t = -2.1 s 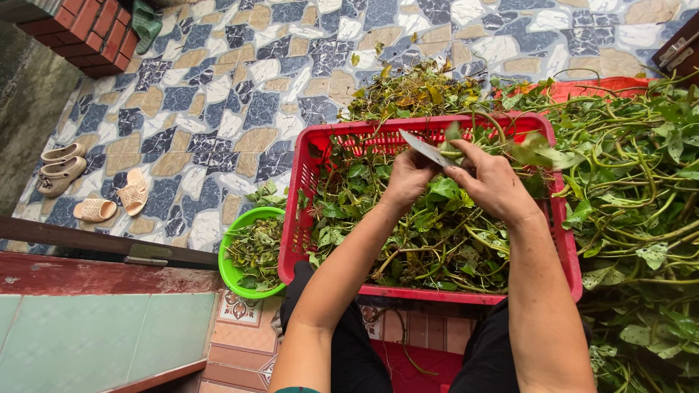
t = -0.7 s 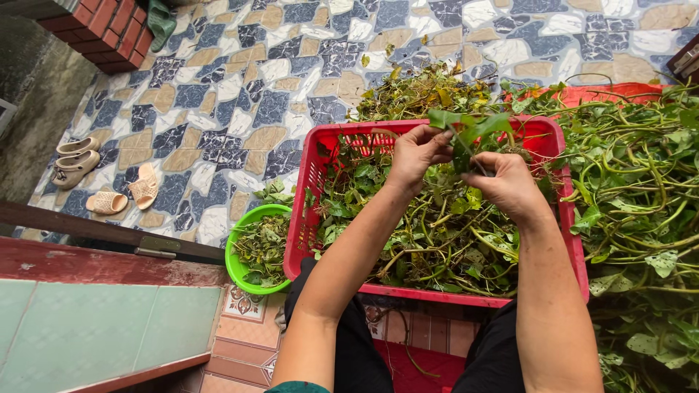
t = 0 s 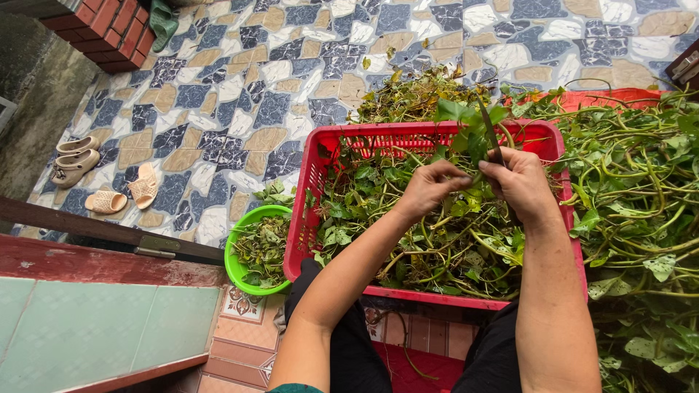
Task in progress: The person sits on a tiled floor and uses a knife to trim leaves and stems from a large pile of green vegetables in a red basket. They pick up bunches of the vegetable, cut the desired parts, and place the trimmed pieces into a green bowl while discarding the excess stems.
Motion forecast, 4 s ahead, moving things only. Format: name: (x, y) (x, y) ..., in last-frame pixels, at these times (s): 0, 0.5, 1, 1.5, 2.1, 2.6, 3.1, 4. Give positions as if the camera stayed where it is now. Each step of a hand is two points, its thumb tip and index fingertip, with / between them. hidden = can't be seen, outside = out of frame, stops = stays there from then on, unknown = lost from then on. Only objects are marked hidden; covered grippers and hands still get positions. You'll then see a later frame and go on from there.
black-handled knife: (495, 147) (550, 143) (539, 143) (480, 148) (510, 136) (551, 134) (591, 132) (441, 165)
leafy green vine: (476, 131) (509, 151) (497, 155) (471, 156) (487, 148) (514, 131) hidden hidden
thick curved vine stem: hidden hidden hidden hidden hidden hidden (500, 139) (460, 121)
left hand: (466, 182)/(466, 176) (428, 206)/(433, 184) (448, 172)/(449, 151) (443, 167)/(450, 167) (443, 168)/(447, 164) (487, 166)/(489, 146) (500, 186)/(492, 172) (449, 172)/(453, 163)
right hand: (482, 165)/(478, 164) (526, 151)/(527, 153) (518, 151)/(523, 152) (479, 156)/(481, 142) (508, 137)/(510, 147) (533, 130)/(526, 136) (609, 119)/(584, 119) (449, 180)/(485, 124)

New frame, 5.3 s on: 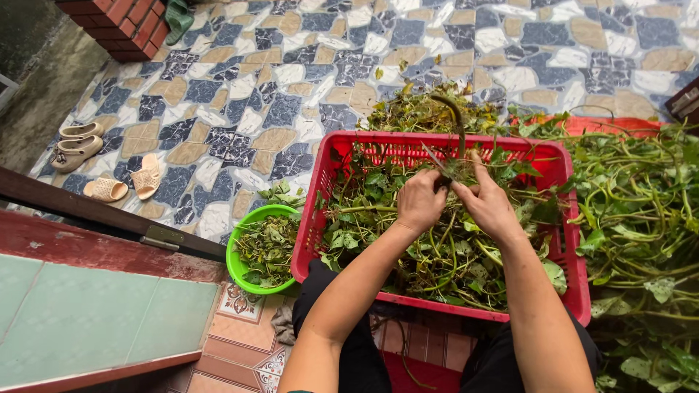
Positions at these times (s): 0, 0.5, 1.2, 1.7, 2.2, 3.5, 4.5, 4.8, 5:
black-handled knife: (443, 172) (502, 152) (517, 150) (520, 159) (523, 152) (493, 173) (474, 172) (473, 178) (489, 171)
thick curved vine stem: (461, 133) (456, 152) (465, 155) (484, 179) (465, 153) (452, 133) (447, 150) (460, 166) (464, 173)
left hand: (443, 189)/(442, 182) (439, 180)/(440, 177) (441, 175)/(446, 170) (456, 194)/(460, 188) (426, 166)/(436, 172) (419, 156)/(422, 154) (435, 167)/(436, 161) (449, 180)/(452, 172) (445, 175)/(456, 176)
right hand: (456, 188)/(475, 152) (501, 161)/(497, 156) (510, 157)/(514, 142) (538, 152)/(512, 154) (527, 155)/(520, 158) (499, 175)/(480, 176) (478, 176)/(478, 177) (479, 173)/(464, 165) (498, 165)/(480, 166)

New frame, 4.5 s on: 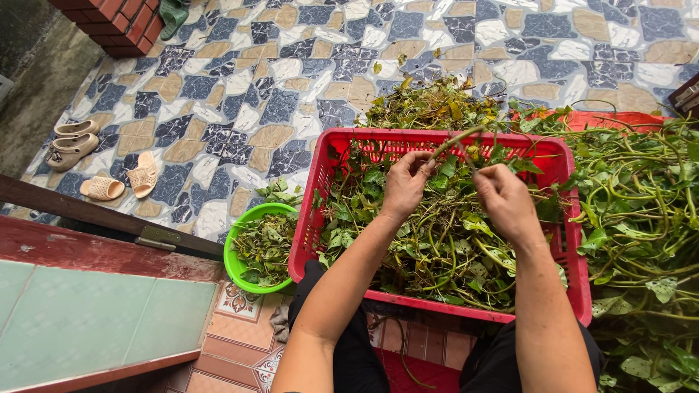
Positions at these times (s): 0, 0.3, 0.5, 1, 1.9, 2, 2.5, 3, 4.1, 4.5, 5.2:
black-handled knife: (473, 169) (471, 175) (488, 168) (478, 169) (444, 173) (446, 173) (479, 160) (461, 182) (519, 163) (484, 171) (506, 153)
thick curved vine stem: (446, 146) (458, 162) (463, 170) (461, 151) (461, 140) (471, 142) (420, 143) (414, 143) (387, 146) (397, 151) (402, 157)
left hand: (433, 164)/(434, 158) (448, 177)/(451, 168) (443, 172)/(455, 173) (443, 179)/(449, 167) (427, 166)/(434, 156) (431, 169)/(438, 161) (429, 167)/(430, 152) (436, 171)/(435, 159) (411, 151)/(410, 151) (402, 148)/(403, 152) (421, 158)/(422, 157)
right hand: (477, 172)/(477, 173) (478, 170)/(463, 162) (497, 162)/(479, 163) (476, 172)/(486, 144) (453, 185)/(464, 148) (450, 184)/(462, 144) (483, 170)/(473, 159) (462, 177)/(456, 162) (524, 157)/(511, 163) (492, 166)/(478, 156) (494, 165)/(500, 150)

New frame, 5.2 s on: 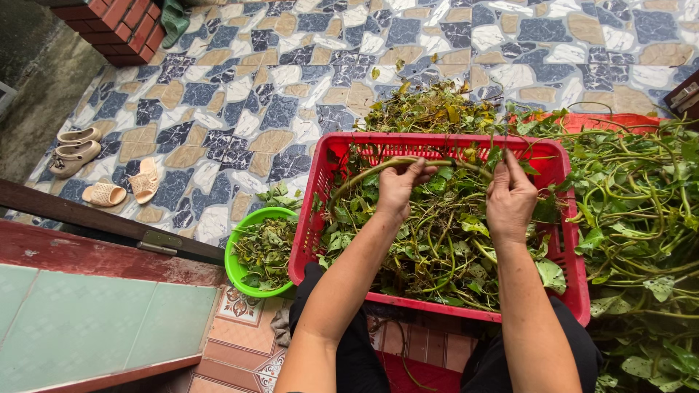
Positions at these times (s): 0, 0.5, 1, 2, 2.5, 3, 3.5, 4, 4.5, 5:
black-handled knife: (505, 156) (462, 163) (491, 165) (459, 188) (513, 200) (583, 196) (530, 168) (508, 146) (512, 140) (505, 145)
thick curved vine stem: (402, 160) (394, 163) (386, 153) (479, 179) (511, 165) (622, 136) hidden hidden hidden hidden
left hand: (421, 161)/(422, 160) (417, 160)/(421, 162) (406, 154)/(407, 155) (449, 194)/(453, 196) (450, 180)/(451, 171) (473, 180)/(481, 167) (449, 200)/(453, 199) (458, 213)/(465, 211) (427, 222)/(441, 205) (428, 191)/(431, 186)
right hand: (493, 167)/(499, 152) (463, 178)/(472, 158) (494, 173)/(504, 173) (468, 199)/(477, 173) (504, 171)/(494, 175) (619, 141)/(625, 136) (537, 142)/(566, 136) (505, 146)/(524, 131) (509, 144)/(524, 130) (502, 150)/(511, 137)

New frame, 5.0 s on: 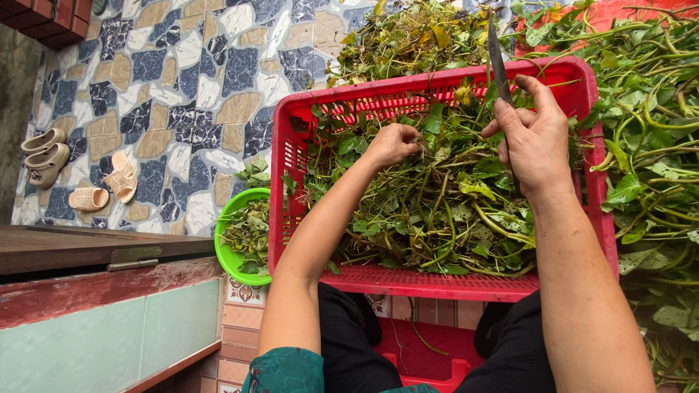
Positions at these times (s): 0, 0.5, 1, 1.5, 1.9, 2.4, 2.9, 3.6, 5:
black-handled knife: (503, 93) (506, 91) (511, 92) (519, 90) (515, 93) (500, 95) (495, 114) (552, 98) (531, 134)
thin vine stem with roots: hidden hidden hidden (430, 138) (446, 169) (440, 115) (446, 134) (431, 153) (472, 117)
left hand: (419, 149)/(422, 141) (438, 138)/(441, 134) (435, 177)/(441, 172) (427, 119)/(432, 112) (440, 172)/(445, 169) (428, 126)/(429, 110) (441, 154)/(444, 145) (411, 158)/(416, 153) (428, 123)/(429, 120)
right hand: (498, 103)/(512, 78) (501, 102)/(510, 80) (504, 103)/(509, 86) (509, 98)/(512, 83) (506, 102)/(509, 89) (492, 111)/(492, 96) (474, 124)/(497, 105) (529, 107)/(530, 115) (514, 146)/(511, 150)

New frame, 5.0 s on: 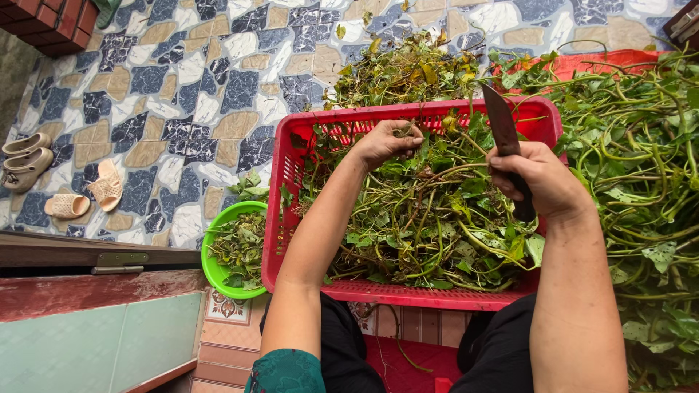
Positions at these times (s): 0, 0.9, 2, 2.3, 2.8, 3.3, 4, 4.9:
black-handled knife: (509, 151) (515, 161) (469, 132) (485, 132) (642, 166) (576, 137) (574, 97) (556, 96)
thin vine stem with roots: (459, 136) (458, 146) (477, 127) (487, 126) hidden hidden hidden hidden
left hand: (419, 140)/(420, 139) (428, 128)/(430, 125) (463, 139)/(468, 134) (468, 136)/(473, 124) (427, 172)/(430, 163) (447, 132)/(451, 124) (420, 172)/(414, 165) (417, 198)/(417, 195)
right hand: (494, 160)/(492, 164) (501, 175)/(495, 174) (475, 142)/(487, 133) (473, 138)/(496, 132) outside (603, 97)/(617, 91) (572, 100)/(586, 91) (553, 100)/(562, 92)

